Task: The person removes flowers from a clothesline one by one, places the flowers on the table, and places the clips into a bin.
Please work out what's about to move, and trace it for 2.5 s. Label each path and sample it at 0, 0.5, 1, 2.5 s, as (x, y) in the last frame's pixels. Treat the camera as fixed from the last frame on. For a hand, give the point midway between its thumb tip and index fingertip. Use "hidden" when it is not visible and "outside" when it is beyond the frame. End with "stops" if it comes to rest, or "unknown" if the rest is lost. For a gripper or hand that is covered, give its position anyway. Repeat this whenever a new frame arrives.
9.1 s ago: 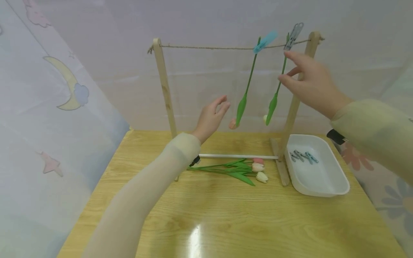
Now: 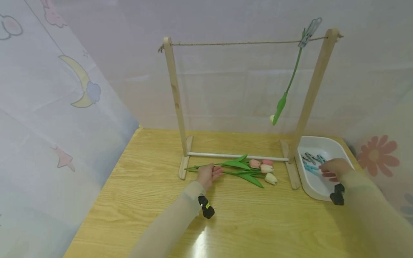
left hand: (217, 165) (221, 160) (223, 150) (238, 124)

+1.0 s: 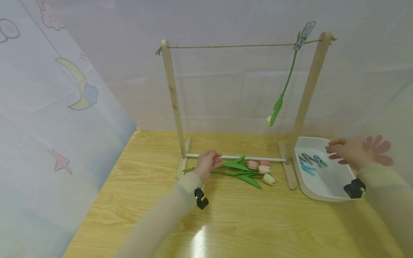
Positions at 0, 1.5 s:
left hand: (221, 151) (235, 125)

